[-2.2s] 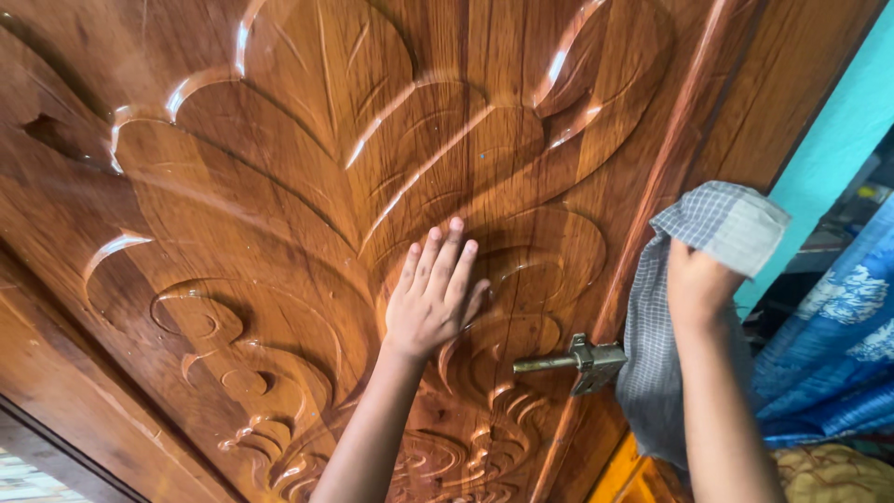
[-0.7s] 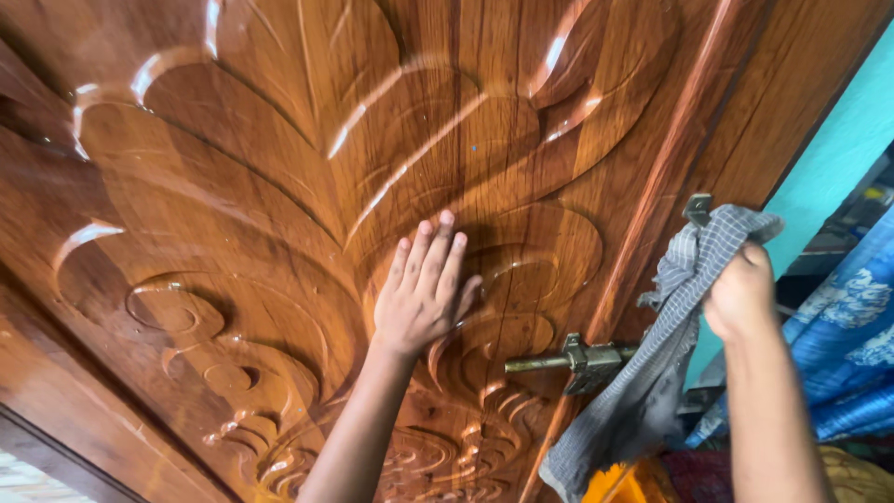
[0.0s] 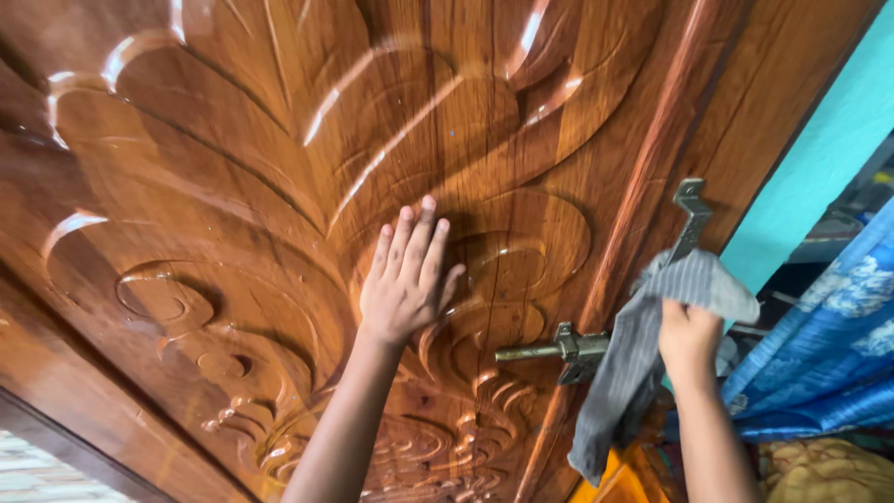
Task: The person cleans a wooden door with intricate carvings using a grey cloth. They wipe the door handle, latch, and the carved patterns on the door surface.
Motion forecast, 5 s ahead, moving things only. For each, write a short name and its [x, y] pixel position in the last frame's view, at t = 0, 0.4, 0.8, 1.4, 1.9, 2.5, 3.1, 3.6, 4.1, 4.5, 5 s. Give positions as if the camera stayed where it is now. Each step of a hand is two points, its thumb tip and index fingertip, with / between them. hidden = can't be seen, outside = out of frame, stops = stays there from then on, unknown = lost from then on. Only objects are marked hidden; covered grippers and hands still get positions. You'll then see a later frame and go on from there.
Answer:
grey checked cloth: [657, 321] [672, 280] [660, 256] [736, 150] [702, 252] [772, 322] [527, 326] [557, 294] [536, 353] [521, 361] [475, 362]
left hand: [459, 263]/[442, 218] [456, 261]/[441, 219] [454, 260]/[441, 221] [454, 260]/[441, 222] [454, 251]/[439, 212] [453, 262]/[439, 221] [368, 284]/[335, 248] [352, 307]/[301, 275] [352, 307]/[299, 274] [344, 306]/[295, 276] [338, 310]/[295, 280]
right hand: [670, 288]/[669, 277] [698, 237]/[722, 217] [668, 205]/[687, 183] [774, 72]/[808, 20] [689, 233]/[703, 199] [738, 229]/[767, 204] [513, 287]/[530, 245] [527, 250]/[542, 221] [517, 333]/[531, 316] [485, 339]/[502, 306] [437, 338]/[449, 305]

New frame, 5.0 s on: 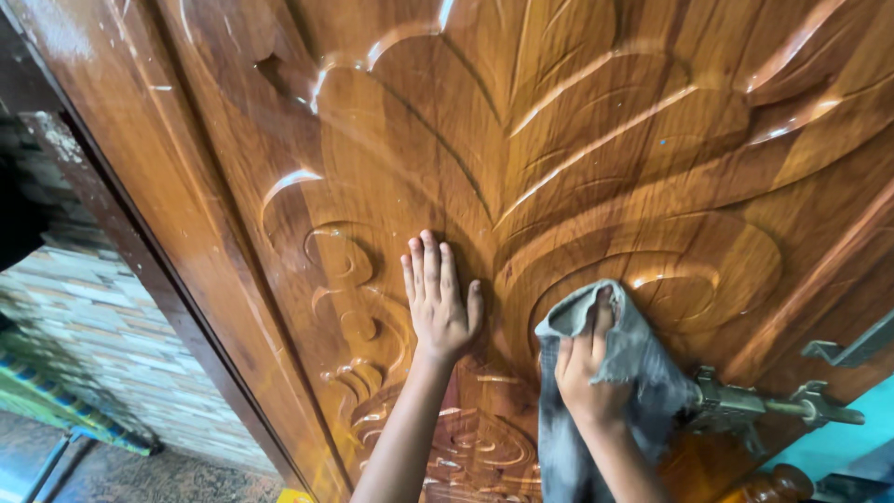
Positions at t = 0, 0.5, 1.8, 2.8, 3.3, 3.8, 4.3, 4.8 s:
grey checked cloth: [608, 370] [586, 331] [432, 280] [332, 249] [261, 186] [221, 153] [207, 246] [219, 256]
left hand: [474, 282]/[442, 243] [465, 291]/[434, 254] [498, 403]/[483, 362] [463, 321]/[421, 287] [371, 259]/[318, 232] [301, 261]/[276, 222] [295, 332]/[278, 304] [297, 331]/[269, 299]
right hand: [566, 334]/[589, 303] [543, 286]/[592, 253] [373, 272]/[380, 226] [278, 255]/[237, 217] [175, 167]/[157, 108] [155, 108]/[178, 57] [173, 215]/[190, 176] [171, 241]/[159, 201]

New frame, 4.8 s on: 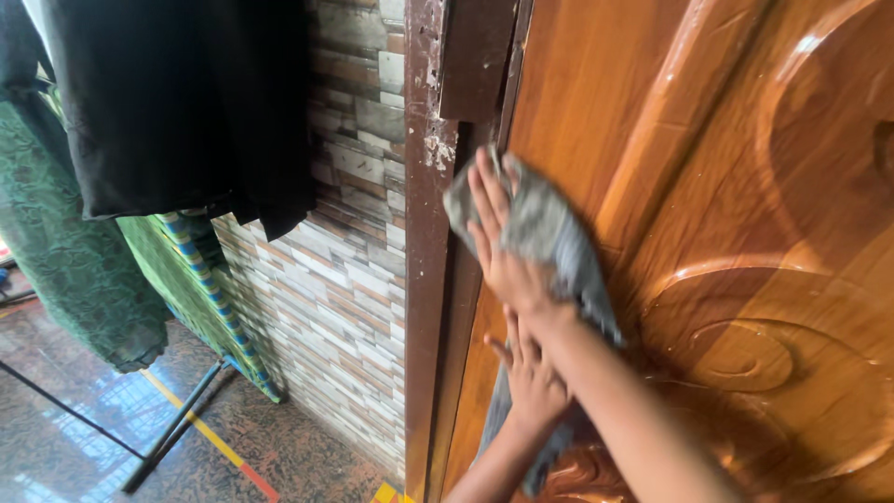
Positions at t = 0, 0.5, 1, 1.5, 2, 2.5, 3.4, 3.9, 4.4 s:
grey checked cloth: [538, 258] [527, 251] [489, 400] [515, 397] [535, 408] [666, 448] outside outside [780, 490]
left hand: [582, 363]/[548, 312] [572, 350]/[526, 310] [539, 450]/[514, 416] [545, 444]/[531, 402] [536, 446]/[543, 423] [624, 467]/[652, 446] outside outside outside/[789, 489]
right hand: [472, 225]/[477, 172] [467, 215]/[492, 164] [454, 375]/[446, 343] [497, 370]/[513, 338] [540, 396]/[562, 370] [668, 451]/[715, 424] outside outside outside/[856, 479]

